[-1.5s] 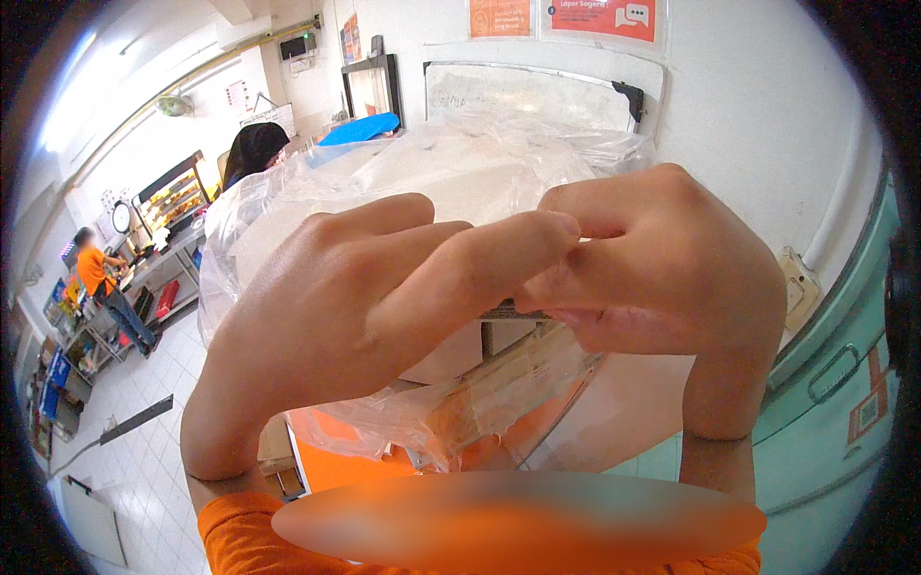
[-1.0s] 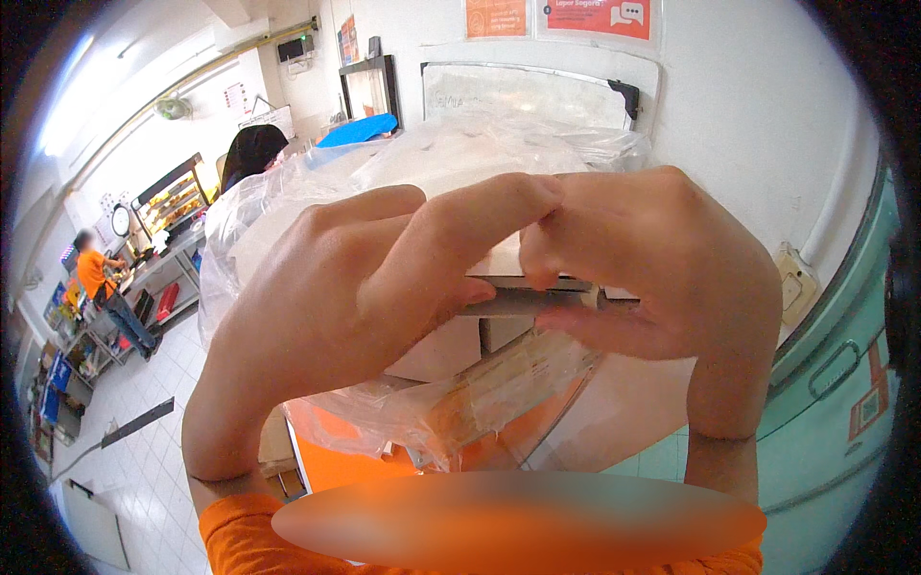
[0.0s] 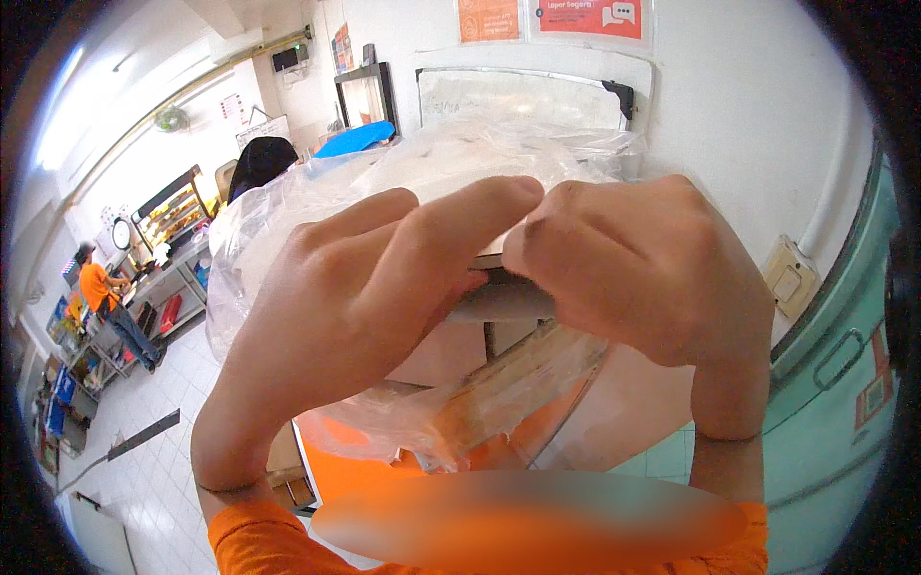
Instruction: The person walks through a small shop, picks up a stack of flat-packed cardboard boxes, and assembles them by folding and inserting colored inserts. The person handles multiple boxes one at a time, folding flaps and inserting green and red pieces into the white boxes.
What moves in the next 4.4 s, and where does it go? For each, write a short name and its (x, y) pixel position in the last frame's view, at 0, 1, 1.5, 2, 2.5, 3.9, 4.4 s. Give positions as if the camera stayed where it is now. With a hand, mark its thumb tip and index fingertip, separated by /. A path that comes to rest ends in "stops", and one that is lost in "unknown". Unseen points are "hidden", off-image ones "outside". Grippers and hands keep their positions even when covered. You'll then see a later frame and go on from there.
stack of flat cardboard box blanks: (489, 247) (398, 210) (424, 213) (505, 256) (687, 416) (243, 544) (147, 477)
left hand: (459, 289)/(483, 188) (525, 386)/(529, 343) (521, 262)/(514, 245) (510, 279)/(499, 240) (534, 243)/(514, 190) outside (126, 514)/(124, 515)
right hand: (555, 285)/(539, 263) (559, 249)/(535, 193) (675, 273)/(675, 240) (798, 380)/(771, 334) (824, 506)/(807, 420) (235, 532)/(246, 522) (154, 469)/(160, 470)

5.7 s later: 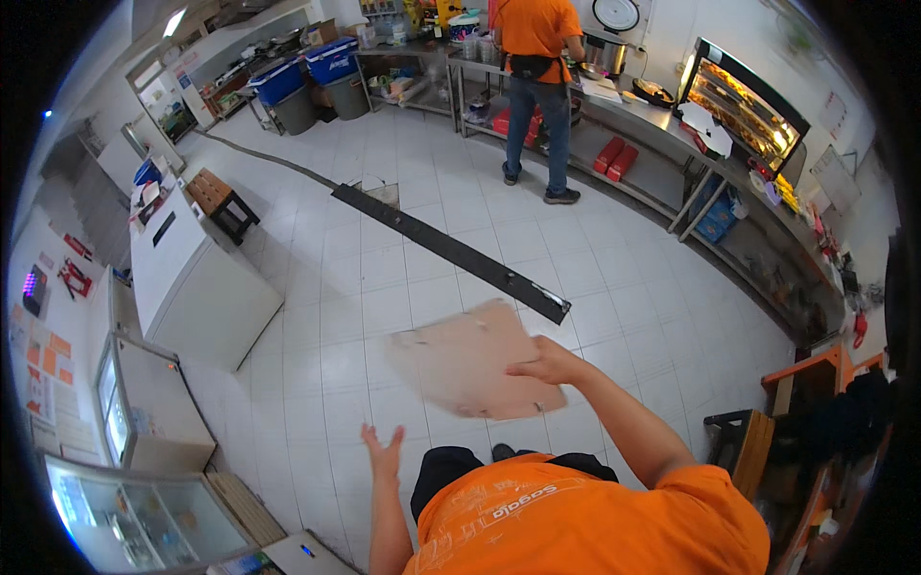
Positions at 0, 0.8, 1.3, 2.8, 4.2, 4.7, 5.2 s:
stack of flat cardboard box blanks: (468, 362) (357, 172) (292, 129) (223, 100) (205, 96) (200, 96) (189, 98)
left hand: (399, 428)/(366, 422) (245, 107)/(245, 96) (238, 150)/(226, 147) (213, 111)/(214, 114) (199, 99)/(200, 100) (200, 96)/(197, 99) (192, 97)/(190, 100)
right hand: (509, 373)/(510, 364) (371, 170)/(380, 169) (302, 122)/(310, 125) (233, 87)/(229, 94) (212, 89)/(213, 95) (206, 91)/(204, 95) (193, 93)/(194, 95)

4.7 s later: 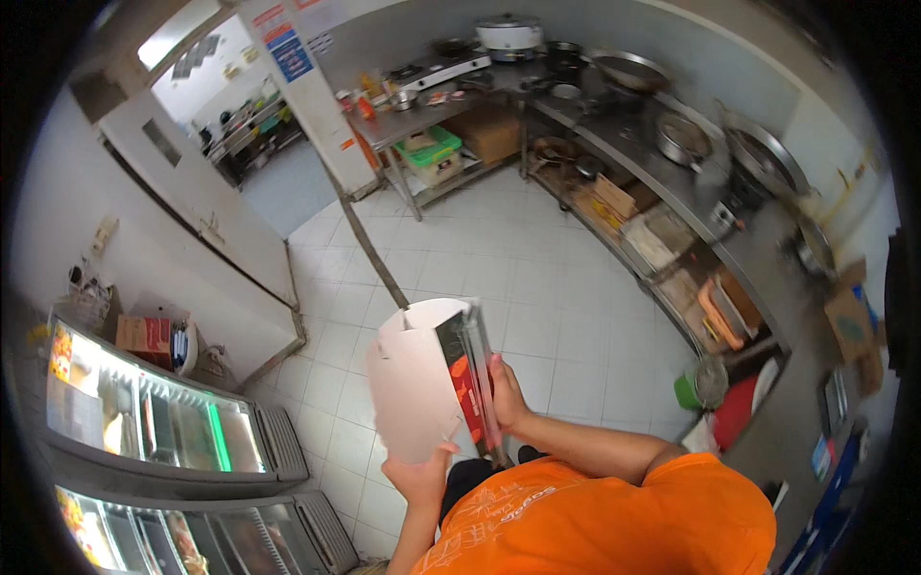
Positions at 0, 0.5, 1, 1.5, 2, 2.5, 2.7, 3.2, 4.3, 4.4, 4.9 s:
stack of flat cardboard box blanks: (432, 381) (309, 230) (319, 169) (285, 159) (268, 139) (247, 143) (245, 149) (229, 157) (190, 184) (186, 186) (174, 197)
left hand: (454, 435)/(424, 426) (332, 251)/(319, 253) (315, 178)/(313, 177) (277, 167)/(276, 172) (259, 140)/(259, 144) (232, 150)/(235, 155) (233, 156)/(236, 161) (219, 162)/(220, 166) (184, 194)/(187, 197) (180, 196)/(182, 200) (168, 200)/(170, 205)
right hand: (492, 355)/(462, 363) (335, 214)/(339, 209) (332, 150)/(324, 162) (285, 145)/(277, 153) (275, 132)/(266, 141) (257, 123)/(252, 135) (244, 134)/(249, 142) (233, 148)/(233, 149) (189, 176)/(189, 180) (185, 179)/(185, 183) (171, 197)/(169, 203)

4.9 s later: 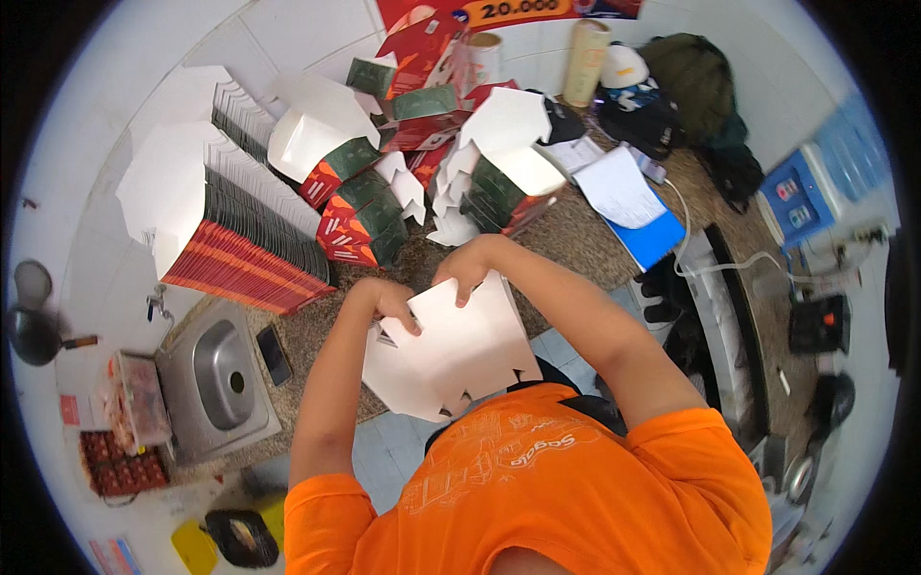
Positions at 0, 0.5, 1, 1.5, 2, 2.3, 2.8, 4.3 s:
stack of flat cardboard box blanks: (453, 349) (449, 341) (438, 361) (441, 342) (444, 345) (439, 347) (441, 348) (430, 334)
left hand: (413, 339)/(418, 323) (408, 320)/(413, 310) (463, 343)/(423, 307) (415, 311)/(402, 299) (419, 311)/(405, 294) (418, 313)/(407, 294) (437, 297)/(425, 320) (439, 323)/(411, 316)
right hand: (464, 310)/(438, 296) (454, 293)/(440, 289) (461, 340)/(438, 302) (456, 291)/(437, 273) (449, 286)/(441, 278) (446, 294)/(435, 283) (456, 306)/(446, 293) (429, 248)/(437, 275)

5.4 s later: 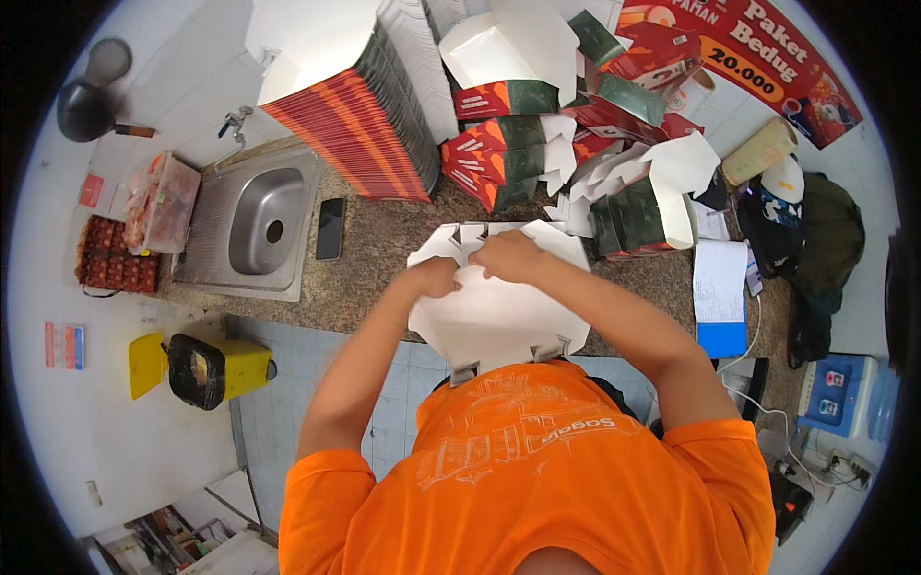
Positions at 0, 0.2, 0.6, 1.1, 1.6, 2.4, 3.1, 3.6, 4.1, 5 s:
stack of flat cardboard box blanks: (501, 287) (508, 282) (508, 282) (508, 282) (508, 282) (508, 282) (508, 282) (492, 288) (522, 289) (516, 286)
smaller bunch of creased cardboard box blanks: (497, 313) (503, 330) (505, 327) (507, 325) (498, 324) (454, 283) (380, 282) (337, 299) (358, 292) (347, 286)
left hand: (458, 292)/(452, 281) (469, 303)/(467, 290) (487, 318)/(473, 284) (498, 293)/(471, 301) (480, 286)/(467, 297) (427, 288)/(435, 273) (372, 302)/(382, 290) (304, 320)/(321, 319) (380, 306)/(331, 292) (455, 306)/(449, 262)
right hand: (492, 277)/(484, 267) (503, 295)/(491, 283) (491, 328)/(486, 285) (487, 279)/(507, 286) (494, 271)/(509, 281) (489, 313)/(501, 226) (436, 327)/(455, 254) (541, 290)/(585, 257) (572, 308)/(580, 298) (600, 254)/(590, 236)

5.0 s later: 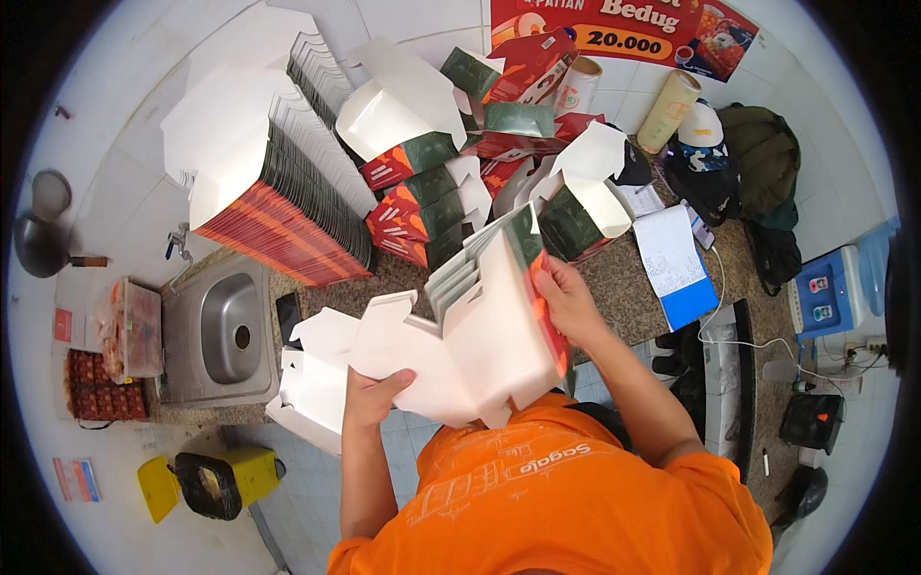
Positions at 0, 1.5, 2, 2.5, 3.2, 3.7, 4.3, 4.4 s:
stack of flat cardboard box blanks: (463, 331) (450, 356) (466, 361) (465, 369) (465, 366) (467, 361) (422, 310) (438, 334)
left hand: (411, 369)/(395, 329) (398, 367)/(381, 347) (449, 321)/(451, 310) (472, 338)/(462, 312) (500, 316)/(473, 321) (485, 344)/(465, 315) (335, 349)/(299, 344) (355, 338)/(288, 313)
right hand: (528, 274)/(515, 261) (487, 313)/(487, 309) (502, 315)/(490, 307) (487, 351)/(484, 309) (489, 297)/(502, 301) (499, 260)/(493, 282) (467, 286)/(466, 274) (459, 302)/(457, 288)

